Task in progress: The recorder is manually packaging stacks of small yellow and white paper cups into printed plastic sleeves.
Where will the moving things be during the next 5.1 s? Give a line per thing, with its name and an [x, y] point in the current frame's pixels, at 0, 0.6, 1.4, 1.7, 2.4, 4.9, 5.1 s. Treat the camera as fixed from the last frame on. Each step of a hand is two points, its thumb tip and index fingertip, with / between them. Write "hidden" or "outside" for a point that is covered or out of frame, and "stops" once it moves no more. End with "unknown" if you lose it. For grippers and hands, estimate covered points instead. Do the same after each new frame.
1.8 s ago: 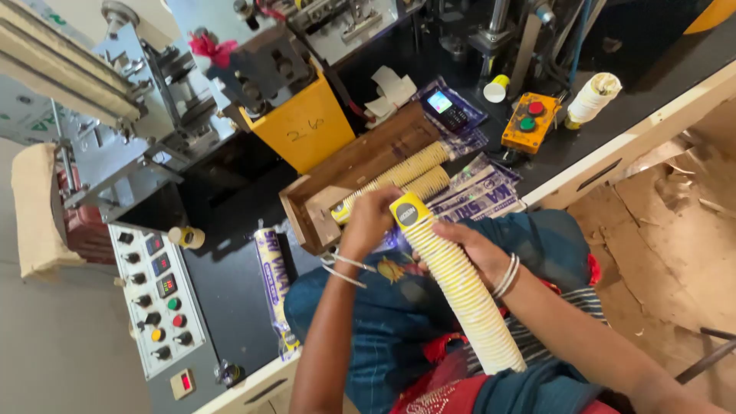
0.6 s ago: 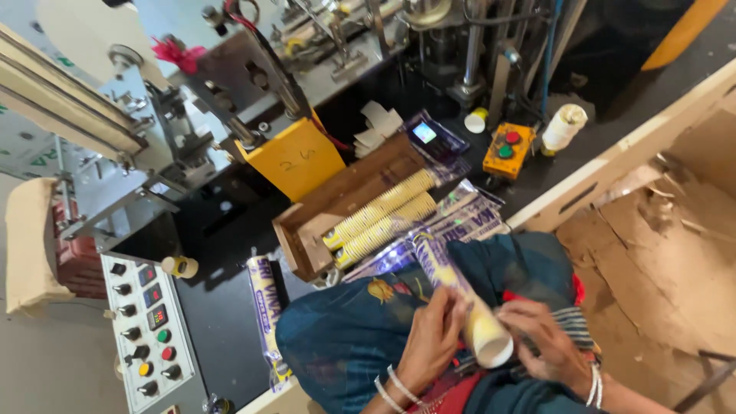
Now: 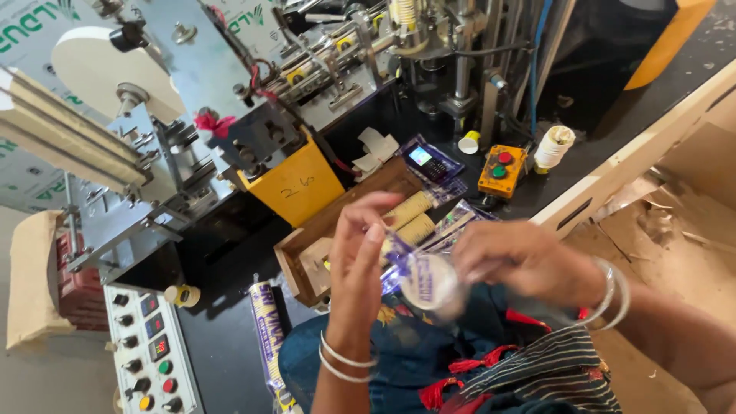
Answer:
stack of yellow and white paper cups: [419, 276] [512, 275] [577, 264] [470, 296] [455, 283] hidden [257, 362]
printed plastic sleeve: [414, 274] [505, 271] [565, 257] [467, 297] [453, 283] hidden [257, 362]
stack of yellow and white paper cups: [403, 12] [403, 12] [403, 12] [403, 12] [403, 12] [403, 12] [387, 41]
left hand: [394, 223]/[385, 221] [470, 275]/[468, 256] [391, 197]/[412, 216] [489, 281]/[491, 263] [436, 278]/[430, 276] unknown
right hand: [480, 279]/[466, 274] [523, 261]/[514, 246] [481, 195]/[466, 190] [515, 259]/[496, 265] [444, 321]/[435, 252] unknown

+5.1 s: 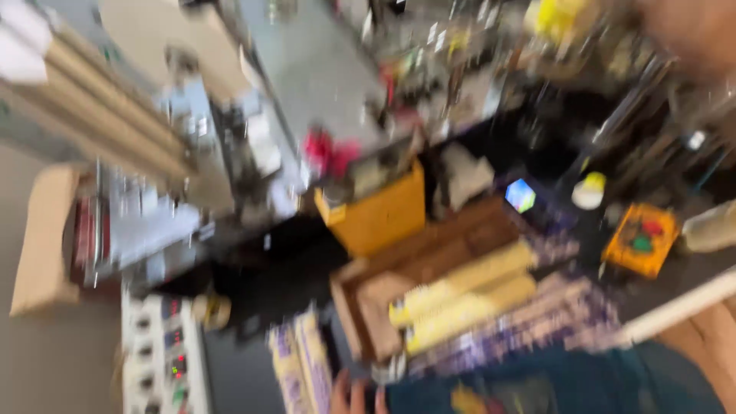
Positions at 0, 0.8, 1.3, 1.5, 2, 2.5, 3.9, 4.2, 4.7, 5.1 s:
stack of yellow and white paper cups: [560, 16] [410, 229] [413, 235] stops
printed plastic sleeve: hidden hidden hidden hidden [536, 306] [539, 309] [579, 326] [558, 327] [540, 329] [537, 328]
right hand: [636, 50]/[678, 3] [480, 227]/[484, 205] [534, 233]/[534, 229] [569, 249]/[575, 234] [587, 301]/[589, 293] [589, 303]/[591, 296] [595, 336]/[604, 326] [581, 331]/[585, 332] [566, 343]/[565, 335] [558, 343]/[559, 327]

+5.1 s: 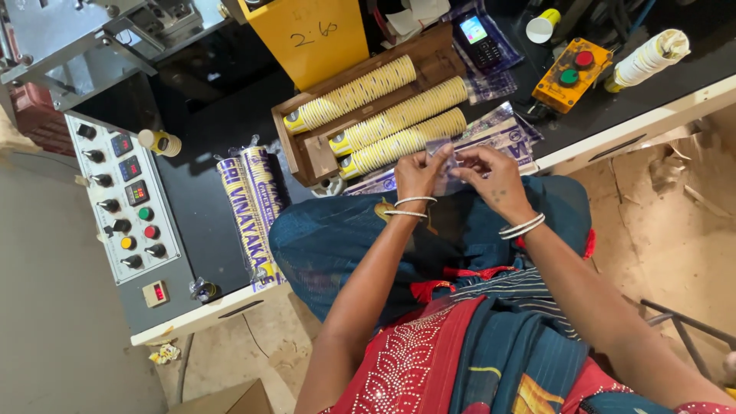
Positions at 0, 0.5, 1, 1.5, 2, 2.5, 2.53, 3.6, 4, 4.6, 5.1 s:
stack of yellow and white paper cups: [350, 93] [350, 93] [350, 93] [350, 93] [350, 93] [350, 93] [350, 93] [422, 129] [476, 222] [493, 240] [505, 248]
printed plastic sleeve: [443, 163] [448, 163] [446, 165] [447, 165] [450, 165] [444, 172] [445, 178] [380, 154] [405, 166] [446, 189] [544, 83]
left hand: [451, 153]/[439, 171] [456, 158]/[449, 170] [457, 160]/[442, 180] [459, 159]/[449, 175] [457, 173]/[449, 177] [441, 168]/[439, 165] [441, 171]/[439, 167] [348, 109]/[344, 109] [406, 128]/[397, 124] [494, 133]/[494, 123] [538, 210]/[533, 201]
right hand: [456, 172]/[460, 159] [456, 168]/[459, 152] [448, 180]/[454, 135] [451, 176]/[453, 163] [464, 163]/[466, 138] [459, 165]/[457, 155] [461, 161]/[460, 152] [459, 122]/[431, 113] [475, 162]/[439, 167] [496, 200]/[478, 182] [530, 192]/[527, 194]

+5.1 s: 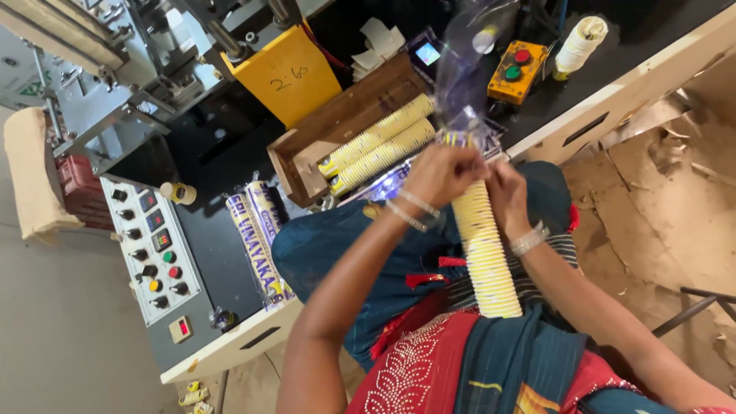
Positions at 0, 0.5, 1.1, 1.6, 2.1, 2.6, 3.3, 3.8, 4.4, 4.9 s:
stack of yellow and white paper cups: [481, 230] [468, 208] [433, 158] [464, 206] [480, 168] [512, 227] outside [447, 196] [449, 217] [440, 243]
printed plastic sleeve: [466, 80] [458, 193] [436, 156] [479, 197] [485, 162] [513, 219] outside [447, 196] [449, 217] [438, 244]
left hand: [485, 180]/[481, 174] [477, 214]/[469, 208] [395, 102]/[393, 96] [434, 162]/[442, 167] [423, 129]/[431, 119] [475, 265]/[500, 252] [448, 165]/[448, 174] [454, 155]/[464, 144] [446, 166]/[445, 158] [440, 198]/[430, 187]
right hand: [488, 175]/[487, 177] [525, 252]/[522, 239] [483, 154]/[479, 150] [529, 137]/[529, 148] [528, 150]/[530, 132] [521, 172]/[516, 157] [524, 106]/[504, 90] [496, 135]/[483, 129] [462, 179]/[466, 158] [454, 200]/[460, 178]

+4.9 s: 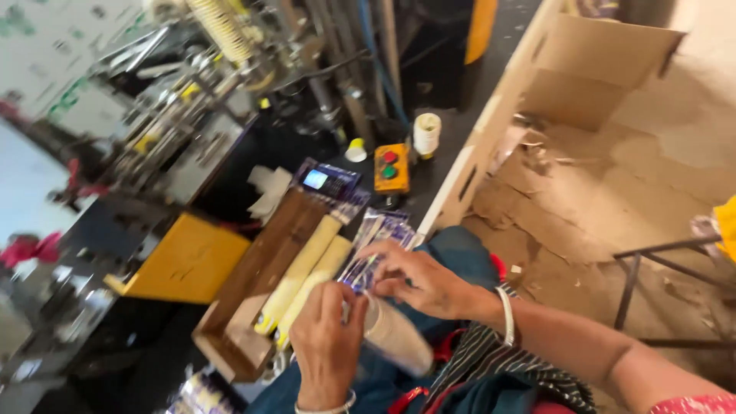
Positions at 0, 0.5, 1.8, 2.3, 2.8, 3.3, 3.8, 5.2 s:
stack of yellow and white paper cups: [389, 331] [384, 333] outside stops
printed plastic sleeve: [389, 331] [384, 333] outside stops
stack of yellow and white paper cups: [316, 282] [316, 282] [299, 258] [241, 277] [241, 277] [247, 267] [248, 279] [248, 279]
short stack of yellow paper cups: hidden hidden hidden hidden [302, 199] [284, 214] [325, 215] hidden
left hand: [362, 299]/[348, 295] [339, 326]/[332, 319] [265, 319]/[246, 295] [293, 260]/[287, 237] [303, 261]/[294, 232] [271, 248]/[267, 220] [302, 275]/[299, 253] [377, 301]/[340, 270]
right hand: [375, 295]/[370, 272] [379, 306]/[385, 305] [331, 216]/[330, 217] [305, 226]/[301, 215] [307, 197]/[306, 177] [290, 218]/[289, 206] [332, 217]/[329, 205] [393, 234]/[392, 233]

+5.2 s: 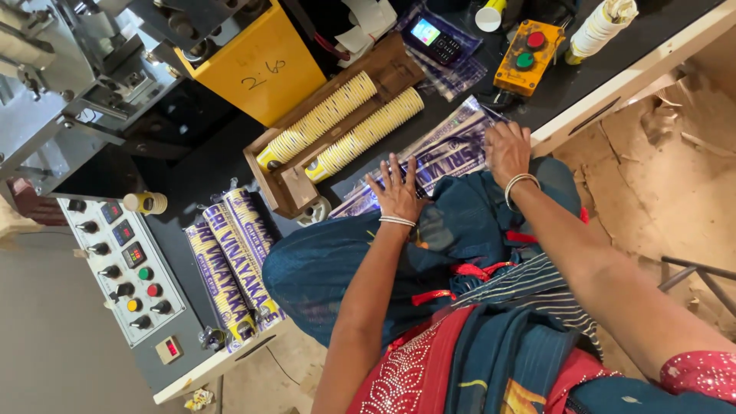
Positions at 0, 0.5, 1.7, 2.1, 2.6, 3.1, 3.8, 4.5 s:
stack of yellow and white paper cups: [317, 121] [317, 121] [317, 121] [317, 121] [327, 103] [414, 200] [463, 254] [472, 249]
printed plastic sleeve: [443, 163] [460, 156] [431, 173] [396, 190] [355, 174] [358, 188] [382, 214] [462, 165]
left hand: [431, 204]/[411, 156] [448, 152]/[451, 146] [432, 166]/[428, 162] [372, 171]/[370, 176] [302, 141]/[294, 141] [348, 160]/[340, 158] [388, 167]/[388, 160] [467, 192]/[467, 183]
right hand: [488, 146]/[489, 145] [470, 159]/[486, 145] [449, 164]/[444, 152] [429, 194]/[426, 195] [374, 96]/[363, 57] [420, 188]/[404, 175] [455, 223]/[422, 205] [474, 177]/[463, 171]

